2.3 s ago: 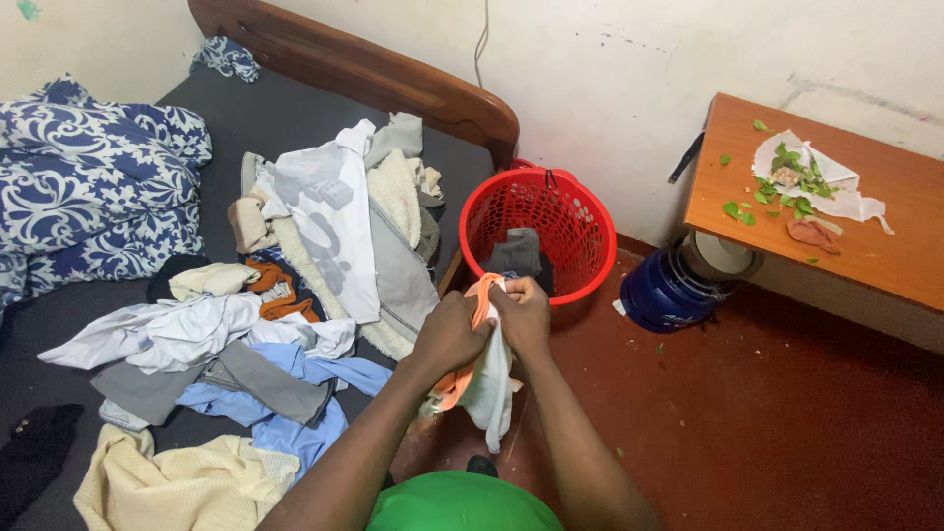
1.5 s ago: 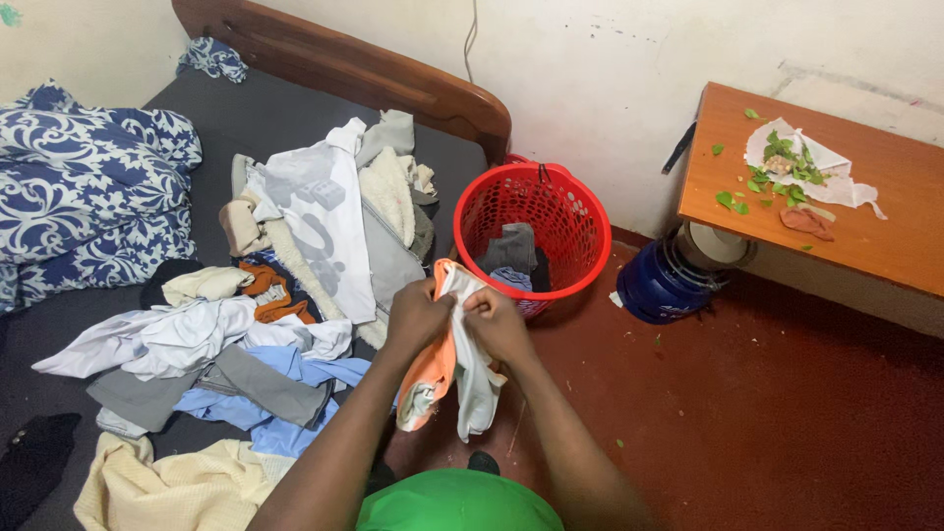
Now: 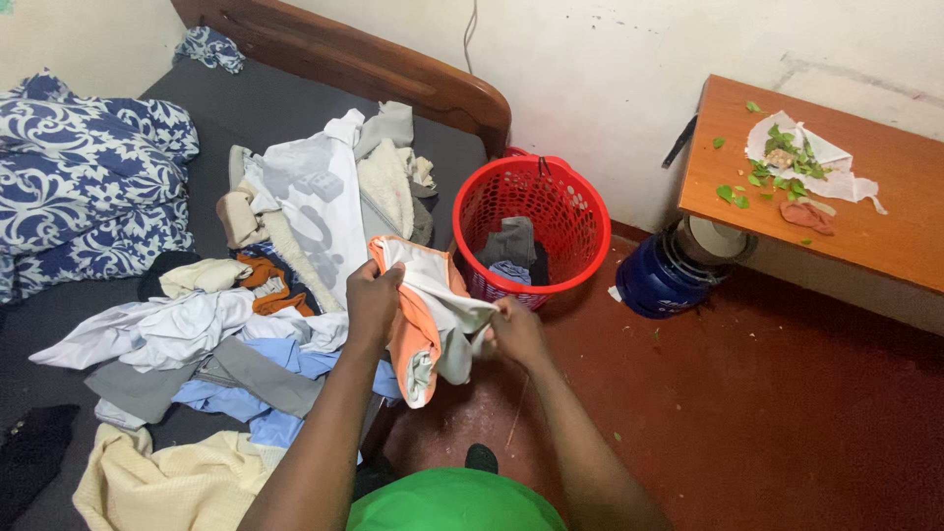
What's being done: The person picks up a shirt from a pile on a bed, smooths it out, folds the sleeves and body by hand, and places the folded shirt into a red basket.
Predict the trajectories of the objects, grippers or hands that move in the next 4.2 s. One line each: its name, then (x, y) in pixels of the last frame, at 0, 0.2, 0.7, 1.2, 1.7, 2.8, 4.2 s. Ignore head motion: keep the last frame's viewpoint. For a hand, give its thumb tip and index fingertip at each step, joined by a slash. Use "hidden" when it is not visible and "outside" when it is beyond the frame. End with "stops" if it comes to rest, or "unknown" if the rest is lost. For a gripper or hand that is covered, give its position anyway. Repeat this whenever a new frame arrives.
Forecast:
orange and white shirt: (428, 314) (425, 316) (427, 314) (433, 307) (438, 323) (417, 314) (478, 311)
left hand: (400, 266)/(403, 268) (400, 266)/(405, 271) (394, 265)/(400, 266) (389, 260)/(394, 255) (392, 266)/(395, 265) (374, 276)/(374, 268) (482, 355)/(460, 295)
right hand: (497, 315)/(493, 314) (472, 341)/(470, 319) (469, 334)/(473, 327) (481, 336)/(475, 325) (492, 334)/(485, 325) (452, 339)/(459, 327) (484, 296)/(479, 297)

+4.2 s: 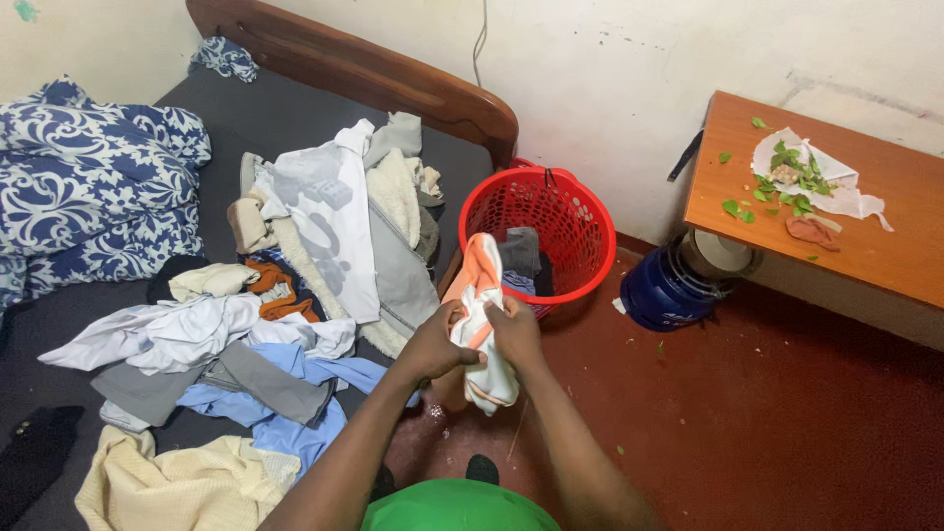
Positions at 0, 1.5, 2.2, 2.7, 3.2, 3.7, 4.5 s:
orange and white shirt: (481, 317) (437, 326) (447, 326) (446, 355) (451, 342) (455, 349) (448, 327)
left hand: (484, 361)/(463, 301) (428, 299)/(428, 287) (425, 308)/(427, 295) (432, 306)/(439, 286) (439, 315)/(448, 326) (454, 324)/(445, 330) (434, 305)/(427, 316)
right hand: (487, 302)/(482, 303) (442, 365)/(451, 331) (492, 304)/(502, 287) (460, 329)/(461, 298) (469, 312)/(467, 299) (484, 305)/(485, 290) (488, 308)/(483, 313)

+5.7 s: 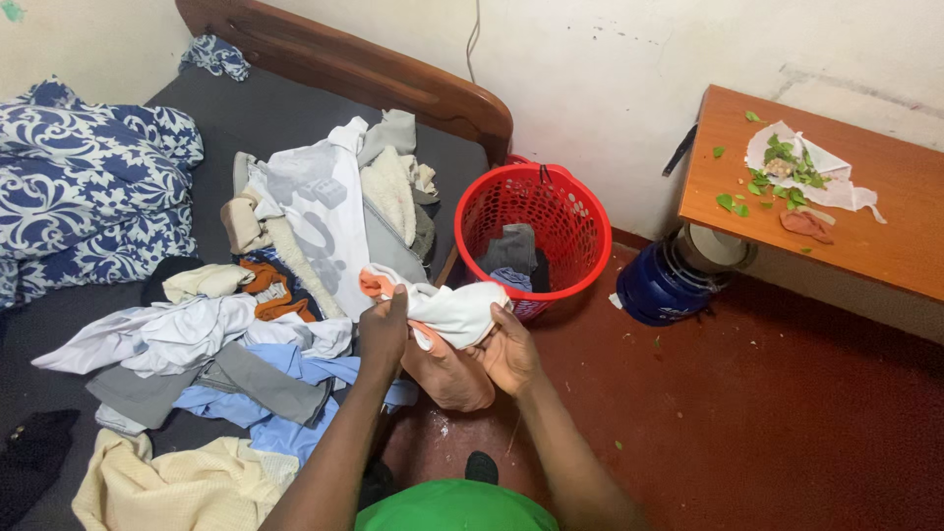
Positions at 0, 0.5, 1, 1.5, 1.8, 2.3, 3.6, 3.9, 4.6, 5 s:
orange and white shirt: (445, 327) (434, 336) (429, 351) (439, 342) (440, 348) (426, 347) (453, 328) (464, 328) (475, 331) (459, 331)
left hand: (403, 288)/(415, 318) (422, 308)/(417, 317) (406, 296)/(406, 328) (435, 311)/(417, 338) (439, 325)/(417, 338) (441, 321)/(423, 328) (438, 317)/(438, 288) (451, 316)/(448, 286) (464, 309)/(455, 291) (447, 297)/(440, 282)
right hand: (499, 305)/(477, 298) (485, 316)/(492, 301) (448, 357)/(441, 335) (460, 309)/(467, 292) (470, 324)/(475, 312) (436, 352)/(438, 305) (467, 323)/(462, 300) (475, 329)/(468, 303) (485, 335)/(483, 310) (467, 340)/(476, 306)

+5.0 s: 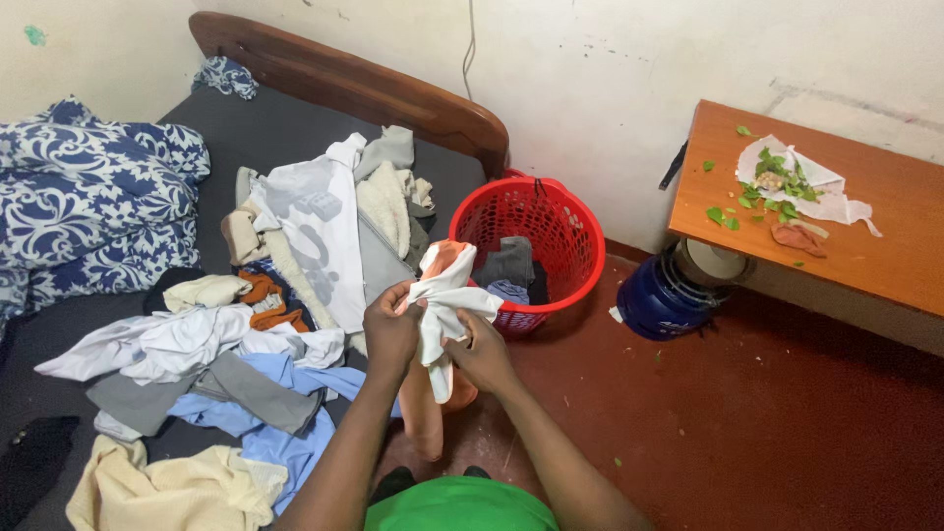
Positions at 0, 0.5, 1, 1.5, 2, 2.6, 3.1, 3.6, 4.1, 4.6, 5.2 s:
orange and white shirt: (437, 333) (396, 315) (387, 334) (399, 328) (407, 320) (428, 308) (432, 286) (417, 308) (409, 312) (402, 317) (412, 316)
left hand: (424, 299)/(419, 285) (391, 284)/(381, 270) (392, 285)/(386, 266) (358, 286)/(358, 279) (415, 291)/(406, 249) (441, 284)/(425, 232) (376, 268)/(371, 267) (370, 279)/(385, 277) (357, 285)/(349, 275) (359, 297)/(355, 275) (368, 311)/(359, 279)
right hand: (445, 342)/(456, 310) (382, 334)/(405, 279) (396, 310)/(404, 283) (430, 301)/(430, 280) (434, 286)/(429, 267) (457, 260)/(450, 244) (480, 256)/(468, 243) (480, 270)/(464, 258) (482, 292)/(466, 290) (464, 294)/(458, 285) (477, 293)/(508, 274)

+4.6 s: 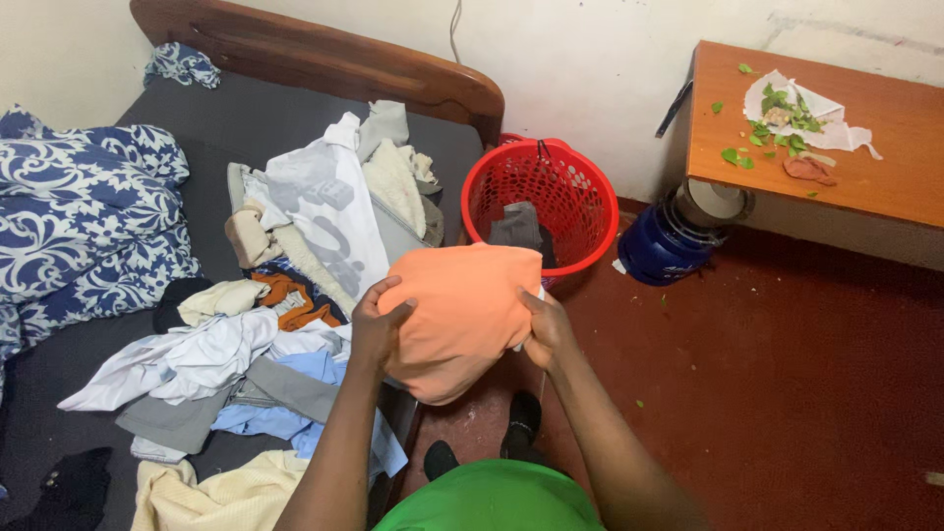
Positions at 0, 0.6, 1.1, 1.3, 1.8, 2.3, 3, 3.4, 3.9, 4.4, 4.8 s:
orange and white shirt: (459, 316) (468, 313) (460, 314) (459, 312) (446, 312) (439, 315) (452, 330) (487, 340) (481, 352) (473, 336) (450, 323)
left hand: (414, 301)/(401, 278) (423, 314)/(406, 281) (409, 303)/(393, 281) (409, 301)/(394, 278) (399, 294)/(383, 273) (395, 305)/(380, 281) (398, 293)/(368, 267) (471, 323)/(453, 265) (490, 341)/(490, 287) (476, 315)/(461, 286) (458, 299)/(440, 276)
right hand: (521, 286)/(509, 276) (533, 282)/(556, 258) (530, 281)/(529, 263) (527, 280)/(514, 270) (488, 311)/(505, 276) (492, 327)/(501, 291) (503, 305)/(509, 299) (511, 292)/(517, 288) (505, 302)/(502, 286) (512, 275)/(507, 279) (503, 309)/(499, 309)

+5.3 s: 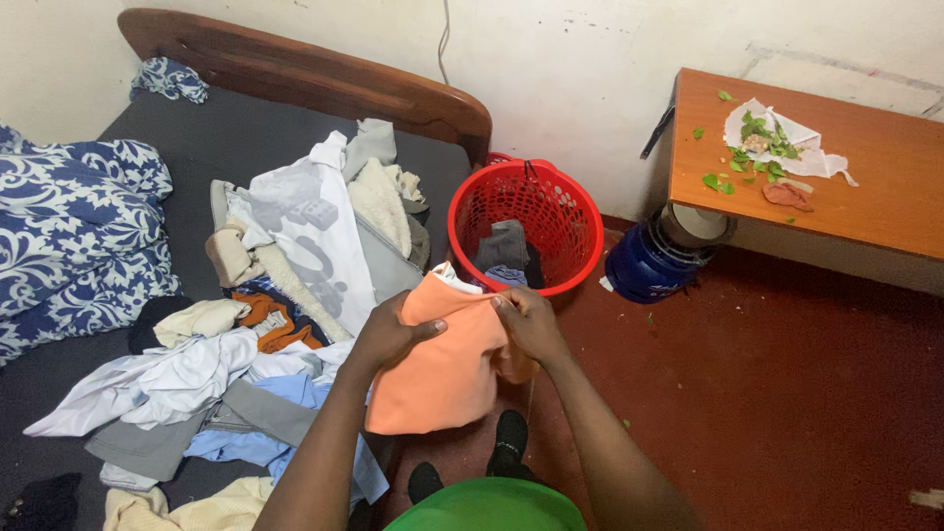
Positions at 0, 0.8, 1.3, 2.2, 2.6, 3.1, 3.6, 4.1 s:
orange and white shirt: (441, 354) (460, 348) (461, 340) (459, 347) (462, 351) (464, 357) (474, 336) (470, 327)
left hand: (445, 326)/(432, 304) (446, 303)/(444, 294) (448, 298)/(450, 281) (417, 273)/(425, 282) (422, 271)/(434, 280) (419, 274)/(439, 283) (447, 296)/(416, 291) (456, 297)/(421, 277)
right hand: (497, 299)/(497, 303) (499, 296)/(507, 290) (463, 322)/(483, 275) (446, 346)/(469, 284) (453, 334)/(465, 289) (450, 344)/(463, 295) (457, 331)/(494, 277) (453, 347)/(468, 278)

